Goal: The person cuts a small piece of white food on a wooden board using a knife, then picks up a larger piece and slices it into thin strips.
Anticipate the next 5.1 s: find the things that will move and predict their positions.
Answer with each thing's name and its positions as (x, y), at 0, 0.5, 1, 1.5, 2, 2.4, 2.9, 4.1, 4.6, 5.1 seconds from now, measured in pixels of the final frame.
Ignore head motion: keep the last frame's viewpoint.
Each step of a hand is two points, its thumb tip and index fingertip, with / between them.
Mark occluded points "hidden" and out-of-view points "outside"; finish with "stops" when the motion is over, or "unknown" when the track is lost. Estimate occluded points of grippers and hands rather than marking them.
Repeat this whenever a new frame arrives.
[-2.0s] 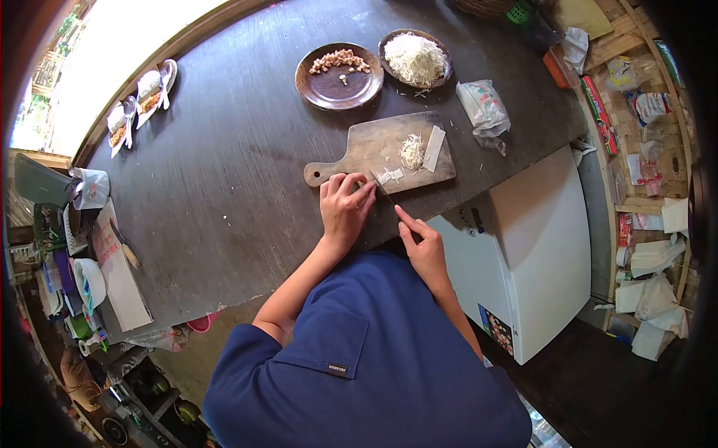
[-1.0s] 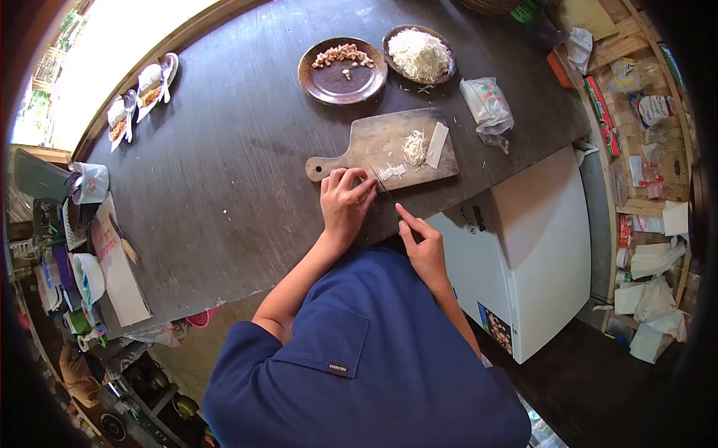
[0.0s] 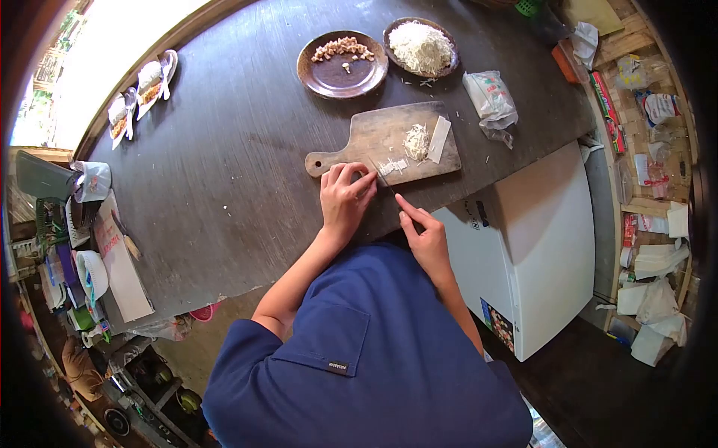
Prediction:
small dark-handled knife: (393, 192) (420, 180) (440, 175) (464, 177) (478, 169) (477, 174) (475, 168) (465, 175) (454, 179) (460, 173)
flat white food strip: (436, 139) (436, 139) (436, 139) (436, 139) (442, 128) (444, 126) (446, 127) (445, 127) (443, 127) (444, 135)
bunch of small white food slivers: (393, 167) (414, 149) (415, 151) hidden hidden hidden hidden hidden hidden hidden
left hand: (373, 185)/(375, 174) (355, 174)/(355, 162) (379, 172)/(377, 159) (444, 151)/(438, 136) (440, 142)/(441, 119) (438, 141)/(442, 111) (442, 136)/(444, 111) (442, 131)/(438, 127) (439, 131)/(437, 126) (442, 146)/(442, 131)
right hand: (403, 214)/(400, 194) (423, 205)/(419, 186) (443, 198)/(442, 178) (462, 200)/(464, 182) (476, 186)/(479, 170) (475, 193)/(477, 176) (474, 184)/(475, 169) (467, 193)/(467, 175) (459, 196)/(454, 181) (463, 186)/(458, 173)

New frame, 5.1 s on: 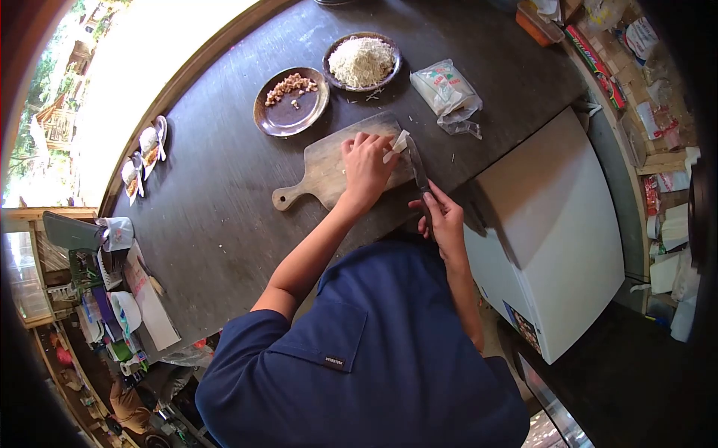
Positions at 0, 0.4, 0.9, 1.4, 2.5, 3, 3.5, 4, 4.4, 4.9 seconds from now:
small dark-handled knife: (422, 179) (423, 177) (415, 182) (406, 187) (378, 199) (375, 195) (369, 209) stops
flat white food strip: (397, 144) (399, 143) (405, 148) (319, 132) (312, 175) (334, 192) (338, 187) stops
left hand: (397, 156)/(393, 141) (396, 155)/(393, 140) (398, 154)/(397, 148) (316, 142)/(314, 134) (309, 178)/(309, 170) (339, 192)/(337, 180) (340, 201)/(347, 184) (343, 206)/(345, 184) stops

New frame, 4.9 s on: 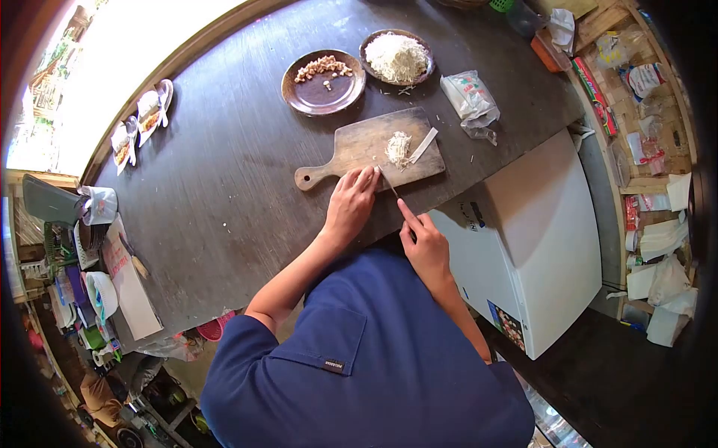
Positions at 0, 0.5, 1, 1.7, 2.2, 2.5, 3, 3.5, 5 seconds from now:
flat white food strip: (374, 171) (373, 171) (373, 171) (374, 170) (374, 171) (374, 170) (372, 172) (361, 179) (358, 180)

